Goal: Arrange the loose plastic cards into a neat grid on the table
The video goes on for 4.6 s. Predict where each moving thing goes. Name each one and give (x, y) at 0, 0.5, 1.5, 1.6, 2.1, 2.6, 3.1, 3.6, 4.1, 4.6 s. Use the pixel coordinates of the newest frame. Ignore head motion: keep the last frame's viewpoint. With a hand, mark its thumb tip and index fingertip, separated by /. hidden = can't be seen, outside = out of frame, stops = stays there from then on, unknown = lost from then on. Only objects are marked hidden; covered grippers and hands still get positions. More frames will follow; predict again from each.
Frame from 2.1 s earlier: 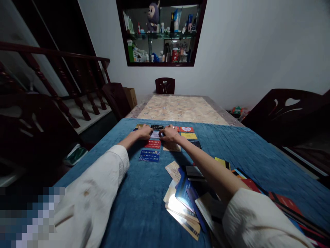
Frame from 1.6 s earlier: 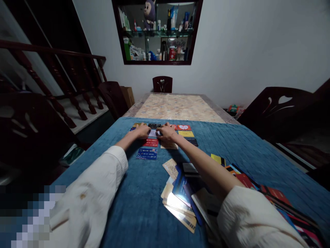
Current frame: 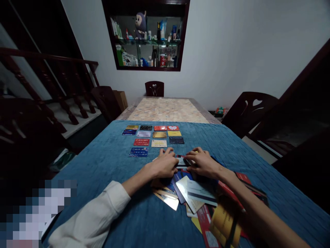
pale blue card with black stripe: (182, 162) (181, 163) (181, 155) (181, 155) (180, 155) (181, 153) (181, 151) (179, 152) (162, 140) (147, 131)
left hand: (176, 171)/(175, 168) (176, 169)/(174, 169) (171, 157)/(179, 156) (171, 157)/(180, 154) (171, 156)/(179, 152) (169, 154)/(178, 149) (174, 156)/(178, 145) (171, 157)/(176, 148) (155, 145)/(160, 138) (142, 136)/(146, 130)
right hand: (187, 169)/(181, 160) (187, 169)/(184, 164) (191, 159)/(181, 150) (190, 158)/(181, 150) (189, 157)/(182, 150) (185, 157)/(184, 147) (188, 156)/(185, 146) (184, 159)/(183, 148) (171, 145)/(168, 136) (155, 135)/(154, 131)

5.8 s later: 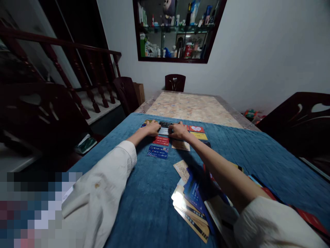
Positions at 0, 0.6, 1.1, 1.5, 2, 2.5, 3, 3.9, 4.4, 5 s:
pale blue card with black stripe: (227, 212) (227, 212) (227, 212) (227, 212) (227, 212) (227, 212) (229, 211) (232, 209) (233, 195) (233, 190)
left hand: (156, 134)/(158, 133) (155, 134)/(160, 133) (156, 134)/(160, 133) (160, 130)/(164, 129) (189, 146)/(195, 144) (218, 190)/(224, 188) (235, 233)/(228, 215) (238, 229)/(230, 219) (228, 202)/(238, 205) (223, 198)/(246, 193)
right hand: (170, 136)/(169, 133) (170, 135)/(168, 134) (170, 134)/(169, 133) (185, 135)/(181, 132) (220, 153)/(215, 152) (262, 197)/(249, 190) (260, 241)/(246, 214) (266, 241)/(248, 223) (271, 216)/(253, 198) (267, 211)/(249, 191)

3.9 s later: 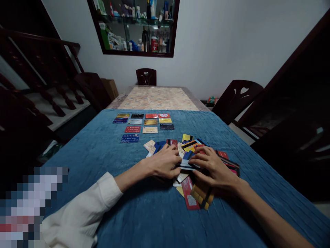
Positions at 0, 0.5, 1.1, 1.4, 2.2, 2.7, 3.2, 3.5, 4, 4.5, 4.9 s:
pale blue card with black stripe: (186, 165) (187, 157) (187, 154) (187, 153) (185, 152) (173, 144) (154, 136) (144, 128) (133, 121) stops
left hand: (180, 170)/(178, 167) (177, 158)/(183, 158) (175, 157)/(187, 150) (175, 155)/(185, 147) (174, 155)/(183, 143) (165, 150)/(171, 136) (148, 142)/(153, 130) (139, 134)/(144, 124) (129, 126)/(133, 120) (128, 126)/(132, 123) (128, 126)/(131, 125)
right hand: (193, 170)/(187, 165) (198, 157)/(189, 151) (198, 156)/(189, 148) (194, 158)/(189, 147) (193, 157)/(190, 145) (179, 151)/(176, 138) (161, 141)/(158, 131) (153, 132)/(150, 125) (141, 123)/(141, 121) (140, 125)/(140, 124) (140, 125)/(140, 125)

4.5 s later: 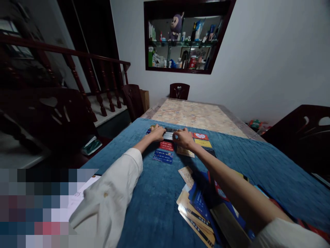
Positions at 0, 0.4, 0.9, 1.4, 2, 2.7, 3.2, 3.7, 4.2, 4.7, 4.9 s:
dark red patterned card: (224, 184) (224, 184) (224, 184) (224, 184) (224, 184) (224, 184) (224, 184) (229, 187) (228, 185) (243, 183) (247, 181)
left hand: (161, 139)/(165, 136) (161, 139)/(164, 138) (161, 139)/(165, 138) (162, 138)/(165, 138) (164, 136)/(166, 135) (202, 164)/(207, 163) (228, 195)/(226, 187) (232, 198)/(220, 185) (233, 199)/(221, 186) (245, 186)/(243, 186) (238, 176)/(243, 180)
right hand: (174, 140)/(174, 138) (174, 140)/(173, 139) (173, 140)/(172, 140) (173, 140)/(170, 138) (191, 144)/(187, 139) (238, 176)/(228, 170) (251, 208)/(239, 193) (242, 203)/(233, 191) (237, 193)/(227, 186) (239, 189)/(230, 178) (247, 185)/(238, 181)

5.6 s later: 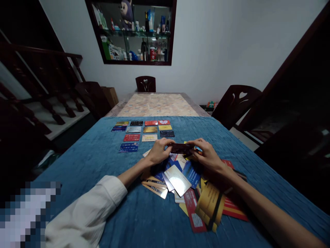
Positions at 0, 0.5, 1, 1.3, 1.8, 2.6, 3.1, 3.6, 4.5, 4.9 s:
dark red patterned card: (181, 148) (182, 149) (182, 148) (178, 148) (176, 145) (179, 149) (177, 149) (174, 147) (126, 134) (115, 135)
left hand: (170, 147)/(176, 145) (171, 150)/(176, 150) (177, 148)/(180, 146) (173, 145)/(175, 144) (169, 145)/(172, 138) (167, 151)/(174, 141) (169, 153)/(173, 143) (165, 151)/(170, 142) (122, 139)/(126, 133) (109, 140)/(116, 135)
right hand: (191, 150)/(185, 145) (191, 147)/(187, 144) (185, 145)/(179, 143) (182, 148)/(180, 143) (186, 147)/(183, 147) (187, 146)/(182, 145) (184, 154)/(181, 143) (181, 152)/(178, 141) (132, 137)/(135, 132) (119, 139)/(123, 133)

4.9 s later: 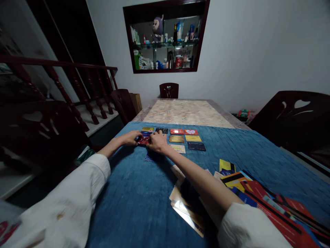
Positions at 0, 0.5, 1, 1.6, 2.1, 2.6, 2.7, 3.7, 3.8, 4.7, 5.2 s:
blue card with white text: (195, 190) (195, 190) (195, 190) (195, 190) (195, 190) (195, 190) (195, 190) (196, 187) (195, 186) (191, 168) (196, 163)
left hand: (136, 144)/(143, 139) (134, 144)/(140, 140) (134, 144)/(140, 140) (136, 142)/(139, 140) (152, 139)/(153, 142) (178, 162)/(183, 162) (181, 166)/(184, 167) (193, 182)/(193, 173) (192, 179)/(192, 174) (184, 155)/(184, 157) (187, 155)/(187, 157)
right hand: (147, 145)/(150, 139) (147, 143)/(149, 142) (148, 143)/(149, 142) (152, 143)/(152, 140) (179, 145)/(176, 147) (193, 165)/(191, 161) (193, 169)/(191, 163) (205, 173)/(196, 171) (205, 173)/(196, 172) (198, 167)/(193, 157) (191, 172)/(198, 163)

